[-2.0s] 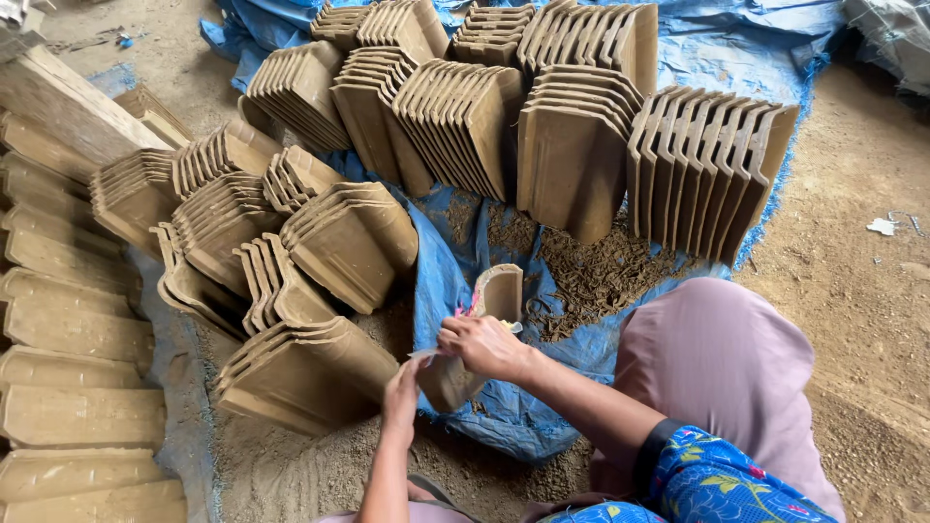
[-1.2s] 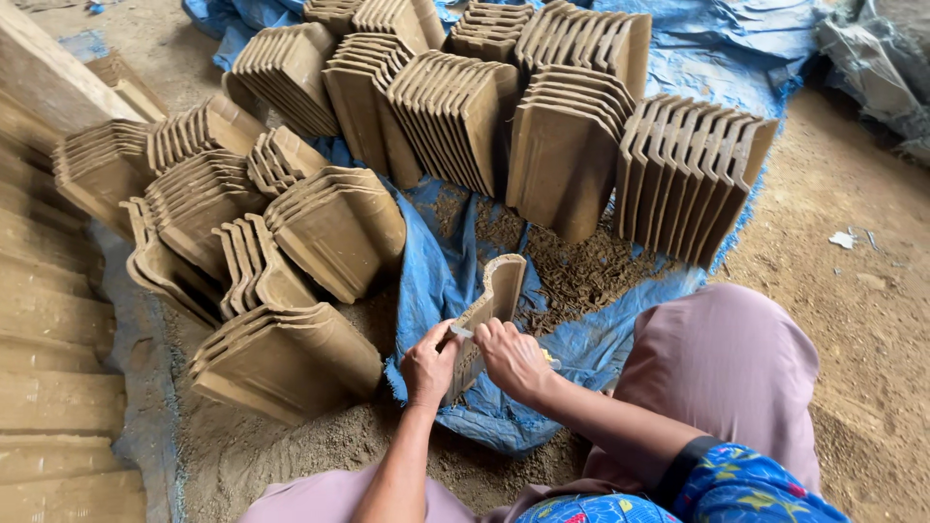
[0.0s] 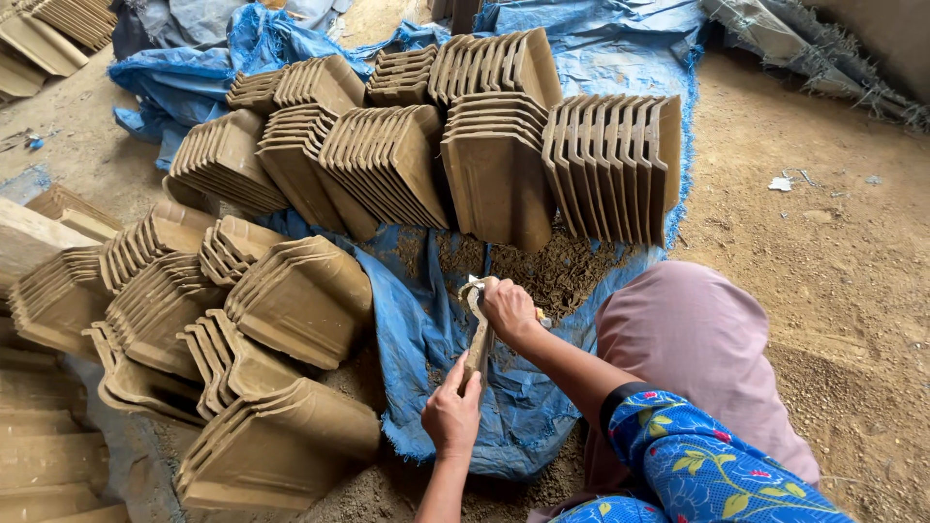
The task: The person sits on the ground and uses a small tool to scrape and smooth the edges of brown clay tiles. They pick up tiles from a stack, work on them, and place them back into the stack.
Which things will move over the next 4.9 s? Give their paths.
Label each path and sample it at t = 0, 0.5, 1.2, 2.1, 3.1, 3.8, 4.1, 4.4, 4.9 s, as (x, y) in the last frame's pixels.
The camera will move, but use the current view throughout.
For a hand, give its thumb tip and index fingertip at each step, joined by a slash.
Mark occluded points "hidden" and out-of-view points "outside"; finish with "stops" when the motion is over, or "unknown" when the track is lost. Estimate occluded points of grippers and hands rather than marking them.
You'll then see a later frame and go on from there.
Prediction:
brown clay roof tile: (477, 343) (476, 340) (462, 359) (459, 355) (450, 365) (455, 383) (475, 377) (456, 375) (490, 322)
small scraping knife: (477, 285) (498, 269) (475, 292) (478, 395) (480, 325) (496, 326) (512, 334) (480, 332) (515, 282)
left hand: (474, 375)/(466, 354) (472, 378)/(463, 361) (456, 378)/(442, 363) (447, 376)/(437, 370) (444, 395)/(441, 386) (400, 385)/(383, 388) (428, 390)/(427, 396) (410, 371)/(402, 372) (447, 319)/(434, 302)
right hand: (494, 287)/(498, 294) (510, 279)/(518, 290) (462, 284)/(467, 293) (434, 369)/(467, 393) (477, 345)/(471, 326) (503, 350)/(513, 346) (525, 357)/(532, 363) (476, 358)/(508, 347) (535, 292)/(541, 294)

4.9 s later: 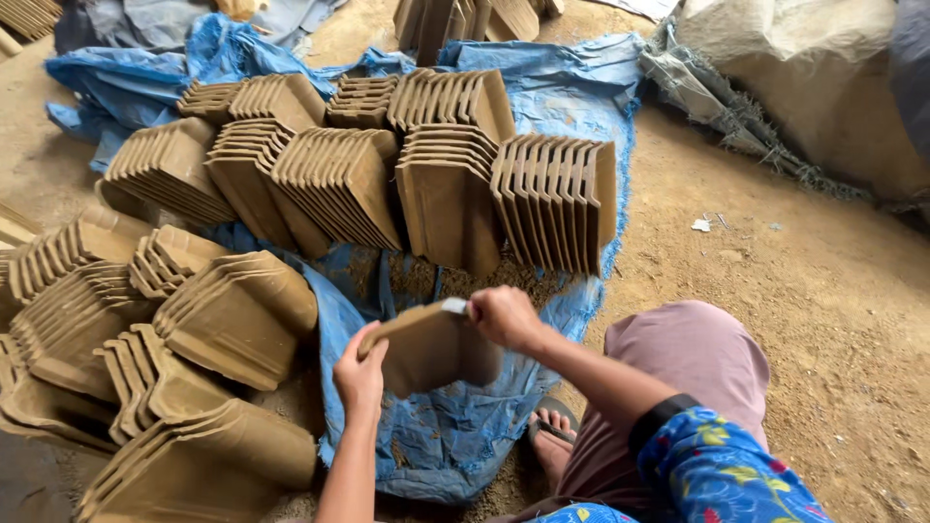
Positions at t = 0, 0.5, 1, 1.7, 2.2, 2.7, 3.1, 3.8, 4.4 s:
brown clay roof tile: (433, 346) (527, 269) (534, 262) (542, 256) stops
brown clay roof tile: (203, 472) (203, 472) (203, 472) (203, 472) (227, 497) (236, 515) (268, 436) (385, 407) (404, 394)
small scraping knife: (458, 307) (565, 240) (571, 223) (398, 312) (204, 436) (201, 464) (265, 375) (392, 343) (380, 398)
left hand: (389, 342)/(377, 324) (497, 245)/(488, 231) (495, 227)/(490, 218) (319, 354)/(303, 341) outside outside (164, 483)/(141, 488) (335, 419)/(317, 415) (367, 416)/(345, 395)
right hand: (476, 317)/(481, 319) (573, 245)/(583, 257) (580, 233)/(586, 242) (414, 331)/(417, 322) (215, 438)/(228, 434) (203, 463)/(229, 464) (271, 386)/(259, 377) (390, 345)/(384, 348) (401, 408)/(409, 404)

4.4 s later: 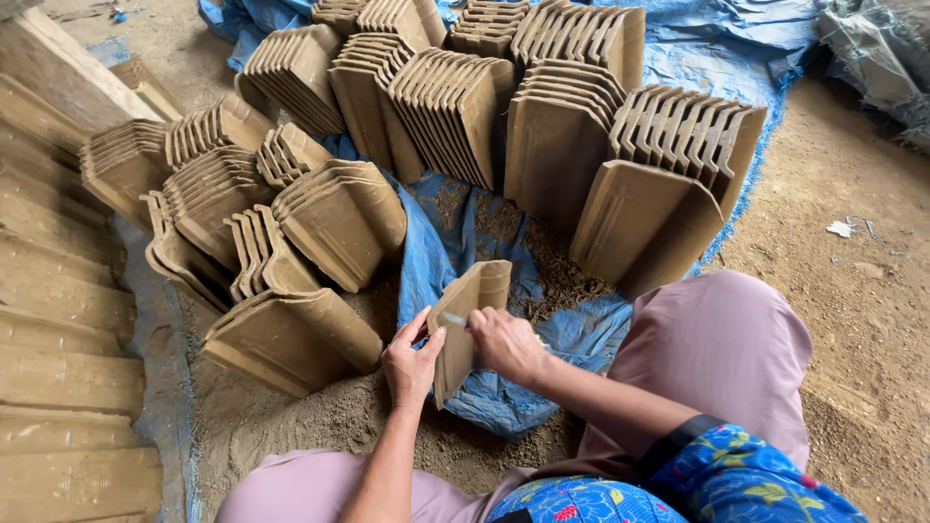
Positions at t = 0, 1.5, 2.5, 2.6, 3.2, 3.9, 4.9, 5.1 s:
brown clay roof tile: (465, 328) (481, 332) (487, 323) (489, 320) (487, 325) (486, 327) (475, 331) (473, 324)
small scraping knife: (456, 320) (496, 263) (496, 274) (498, 270) (469, 302) (506, 267) (470, 294) (449, 319)
left hand: (443, 332)/(427, 308) (471, 340)/(453, 316) (479, 339)/(462, 319) (481, 339)/(464, 318) (477, 341)/(461, 321) (475, 341)/(458, 322) (454, 329)/(441, 309) (445, 327)/(432, 308)
right hand: (473, 334)/(481, 332) (507, 270)/(514, 271) (518, 287)/(516, 287) (521, 283)/(518, 283) (496, 313)/(492, 307) (522, 280)/(524, 279) (474, 297)/(474, 316) (454, 320)/(467, 345)

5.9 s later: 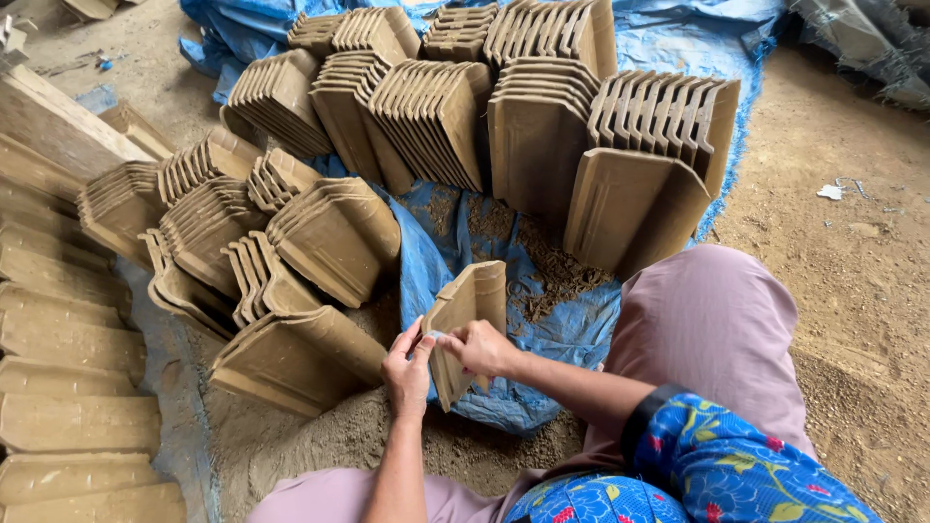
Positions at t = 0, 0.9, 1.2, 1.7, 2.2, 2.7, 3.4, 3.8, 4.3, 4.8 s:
brown clay roof tile: (465, 325) (467, 329) (474, 318) (451, 339) (448, 343) (457, 338) (464, 333) stops
small scraping knife: (440, 337) (467, 300) (445, 320) (490, 281) (475, 319) (480, 323) (479, 316) stops
left hand: (431, 335)/(420, 317) (444, 332)/(432, 315) (441, 329)/(429, 314) (422, 342)/(406, 321) (426, 347)/(420, 330) (473, 322)/(459, 311) (473, 316)/(456, 312) (474, 315)/(457, 312) (480, 321)/(460, 315) (482, 321)/(461, 317)
right hand: (440, 338)/(453, 359) (466, 303)/(466, 329) (444, 320)/(449, 344) (491, 304)/(493, 300) (494, 335)/(492, 334) (506, 339)/(503, 340) (500, 328)/(496, 331) (499, 327)/(497, 330) (494, 324)/(501, 333) (504, 327)/(500, 329)

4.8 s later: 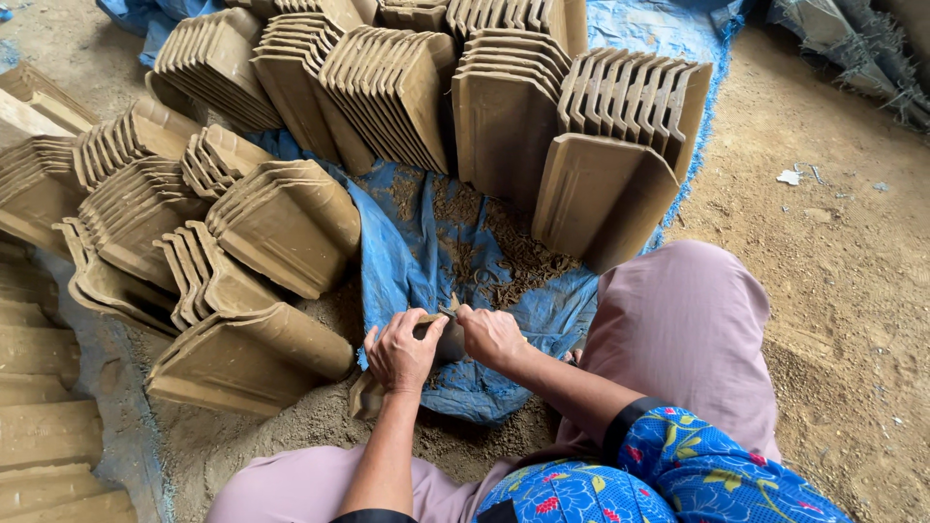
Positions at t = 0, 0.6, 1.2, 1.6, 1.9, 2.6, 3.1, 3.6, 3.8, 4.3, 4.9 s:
brown clay roof tile: (436, 337) (438, 342) (436, 343) (424, 338) (416, 336) (403, 339) (406, 345) (407, 342) (417, 341) (422, 336) (408, 334)
small scraping knife: (450, 312) (481, 300) (469, 303) (472, 299) (440, 320) (468, 319) (462, 311) (465, 325) (491, 325) (500, 317) (472, 315)
left hand: (449, 321)/(426, 317) (455, 334)/(431, 329) (428, 342)/(419, 328) (380, 344)/(389, 333) (406, 357)/(355, 321) (382, 354)/(333, 334) (393, 360)/(346, 331) (388, 357)/(343, 330) (392, 355)/(347, 327) (398, 348)/(351, 320) (378, 348)/(338, 331)
right hand: (472, 325)/(467, 326) (499, 316)/(499, 325) (480, 307)/(476, 314) (477, 309)/(487, 311) (434, 327)/(444, 331) (481, 326)/(479, 330) (457, 325)/(464, 321) (473, 333)/(476, 335) (498, 325)/(501, 334) (505, 320)/(511, 324) (478, 323)/(483, 324)

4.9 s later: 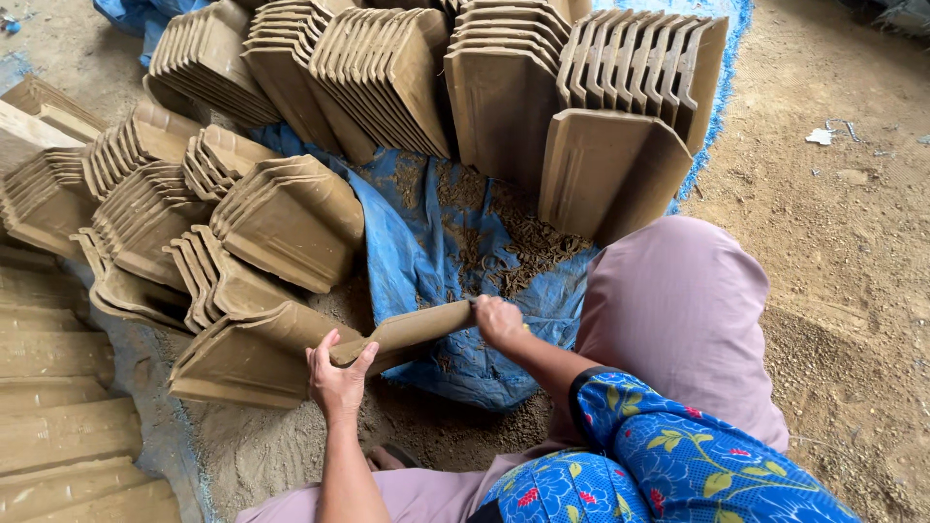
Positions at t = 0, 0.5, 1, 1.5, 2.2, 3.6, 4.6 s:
brown clay roof tile: (407, 331) (408, 331) (420, 368) (427, 346) (432, 329) (427, 331) (426, 322)
small scraping knife: (475, 305) (443, 294) (469, 367) (469, 297) (428, 322) (453, 295) (438, 292)
left hand: (377, 347)/(337, 332) (396, 341)/(345, 313) (354, 338)/(363, 361) (410, 351)/(397, 352) (408, 369)/(409, 351) (401, 376)/(402, 357) (416, 361)/(412, 342)
right hand: (481, 313)/(486, 314) (428, 309)/(442, 300) (476, 391)/(476, 372) (461, 302)/(480, 306) (439, 325)/(443, 332) (473, 300)/(474, 303) (438, 298)/(440, 329)

